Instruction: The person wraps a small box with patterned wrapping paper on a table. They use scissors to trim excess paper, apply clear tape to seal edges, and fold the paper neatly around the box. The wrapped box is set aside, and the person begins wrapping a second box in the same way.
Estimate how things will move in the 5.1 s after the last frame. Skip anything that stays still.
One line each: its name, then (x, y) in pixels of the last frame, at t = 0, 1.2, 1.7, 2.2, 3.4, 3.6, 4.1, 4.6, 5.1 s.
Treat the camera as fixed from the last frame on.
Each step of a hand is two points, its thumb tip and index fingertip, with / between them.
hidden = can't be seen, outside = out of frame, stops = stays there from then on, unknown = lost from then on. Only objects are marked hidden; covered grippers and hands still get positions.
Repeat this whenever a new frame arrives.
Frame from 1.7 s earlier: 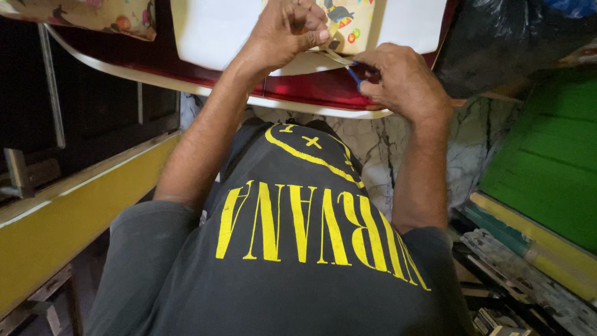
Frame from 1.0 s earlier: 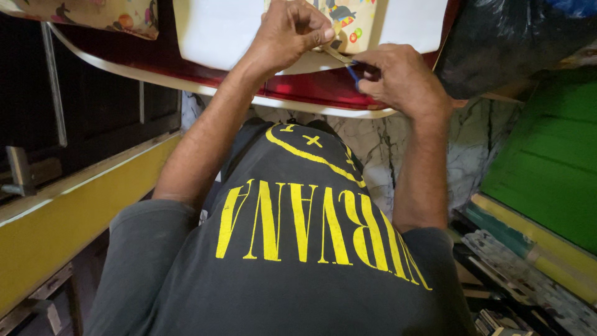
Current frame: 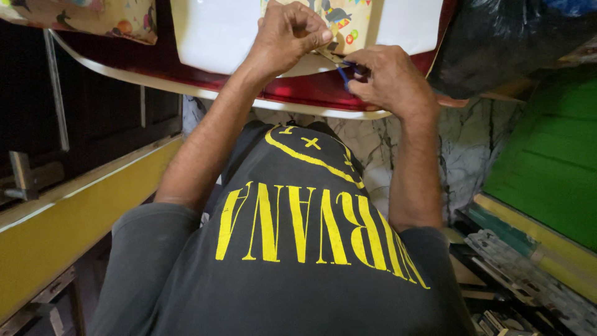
blue-handled scissors: (339, 63) (356, 61) (394, 40) (388, 32) (415, 65) stops
roll of clear tape: hidden (315, 41) (311, 36) (316, 40) (317, 49) (315, 50) (330, 4) (332, 5) (337, 19)
left hand: (331, 33)/(320, 31) (328, 17)/(321, 27) (323, 7)/(314, 21) (327, 15)/(325, 19) (330, 23)/(319, 32) (327, 21)/(321, 29) (306, 16)/(330, 12) (309, 21)/(332, 15) (323, 51)/outside
right hand: (354, 81)/(348, 60) (366, 85)/(363, 55) (393, 61)/(400, 52) (363, 48)/(394, 51) outside (357, 332)/(339, 328) (333, 36)/outside (344, 28)/(355, 5) (354, 17)/(361, 17)

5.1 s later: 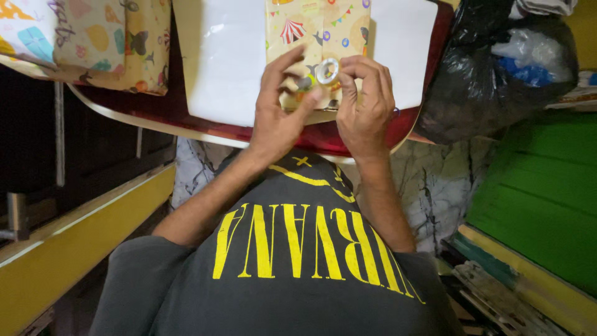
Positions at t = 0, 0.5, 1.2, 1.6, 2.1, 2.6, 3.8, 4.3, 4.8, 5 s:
roll of clear tape: (327, 72) (324, 98) (322, 110) (326, 107) (323, 111) (324, 117) (323, 105) (323, 105) (321, 99) (321, 98)
left hand: (316, 97)/(298, 57) (326, 102)/(321, 86) (322, 94)/(321, 93) (321, 89)/(322, 90) (324, 92)/(321, 92) (324, 98)/(320, 96) (325, 91)/(321, 82) stops
right hand: (342, 71)/(348, 71) (331, 84)/(336, 79) (330, 87)/(334, 81) (325, 99)/(346, 77) (334, 96)/(336, 85) (333, 96)/(336, 92) (332, 90)/(342, 87) (333, 88)/(339, 83) (329, 88)/(334, 82) (331, 87)/(333, 81)

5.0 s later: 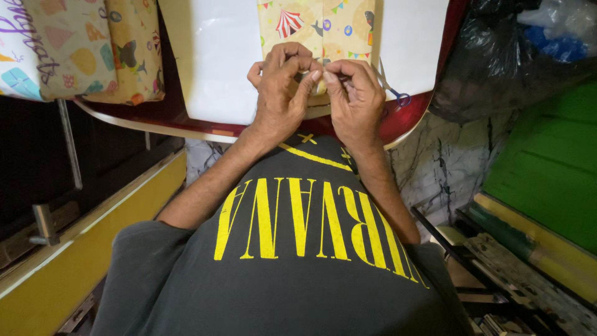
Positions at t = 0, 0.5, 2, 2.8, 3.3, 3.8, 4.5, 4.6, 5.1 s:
roll of clear tape: (319, 86) (321, 88) (322, 71) (305, 58) outside outside stops
small box wrapped in circus-print paper: (317, 35) (317, 35) (317, 35) (317, 35) (317, 35) (324, 25) (340, 39) (345, 32) outside
left hand: (318, 77)/(317, 71) (319, 78)/(318, 71) (321, 88)/(318, 77) (313, 79)/(309, 62) outside outside outside outside (326, 12)/outside
right hand: (328, 73)/(331, 67) (330, 72)/(334, 70) (338, 72)/(350, 32) (318, 65)/(319, 47) (364, 38)/(380, 7) (354, 49)/(384, 10) (363, 49)/(388, 19) (375, 44)/(404, 19) (376, 54)/outside

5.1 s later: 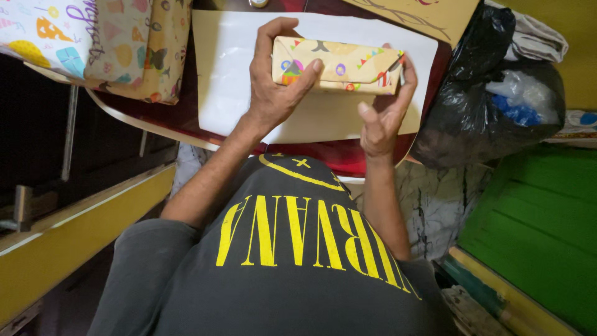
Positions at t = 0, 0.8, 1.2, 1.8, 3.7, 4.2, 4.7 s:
small box wrapped in circus-print paper: (338, 67) (314, 63) (314, 70) (333, 71) outside outside outside
left hand: (317, 64)/(293, 22) (257, 15)/(243, 6) (246, 60)/(278, 58) (273, 86)/(269, 67) (164, 50)/(60, 3) outside outside
right hand: (358, 103)/(405, 59) (364, 88)/(392, 43) (344, 98)/(367, 62) (380, 90)/(370, 69) outside outside outside

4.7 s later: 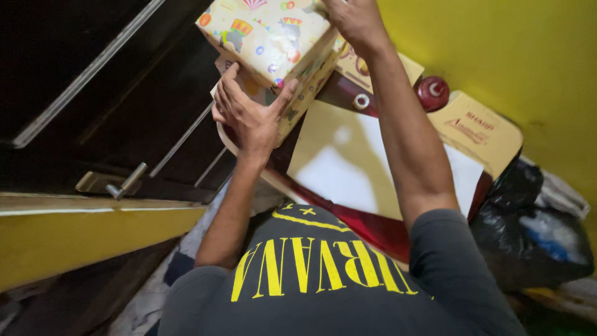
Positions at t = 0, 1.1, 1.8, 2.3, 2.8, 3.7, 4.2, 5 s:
blue-handled scissors: hidden (436, 215) (405, 153) (382, 131) (360, 109) (360, 109) (360, 109) hidden
small box wrapped in circus-print paper: (269, 35) hidden (266, 80) stops
white sheet of wrapping paper: (368, 161) (368, 161) (368, 161) (368, 161) (384, 175) (409, 199) (397, 185) (395, 197)
left hand: (296, 85)/(237, 67) (347, 187)/(336, 153) stops
right hand: outside/(325, 2) (428, 216)/(439, 210) (401, 159)/(401, 152) unknown

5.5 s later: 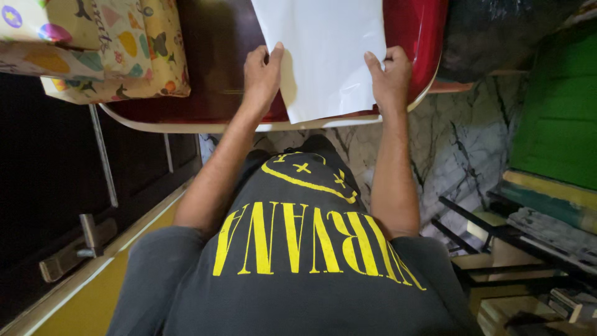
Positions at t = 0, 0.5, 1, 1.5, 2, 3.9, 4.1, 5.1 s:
white sheet of wrapping paper: (325, 49) (322, 44) (316, 40) (312, 40) (314, 36) (312, 57) (314, 66) (221, 143)
left hand: (280, 48)/(268, 49) (268, 40)/(271, 51) (271, 48)/(257, 51) (259, 21)/(262, 33) (261, 24)/(250, 28) (292, 96)/(276, 35) (281, 85)/(267, 34) (372, 224)/(377, 213)
right hand: (366, 54)/(378, 59) (366, 56)/(378, 62) (368, 55)/(382, 61) (364, 60)/(380, 66) (366, 62)/(381, 69) (353, 44)/(357, 42) (345, 84)/(348, 83) (381, 234)/(387, 230)

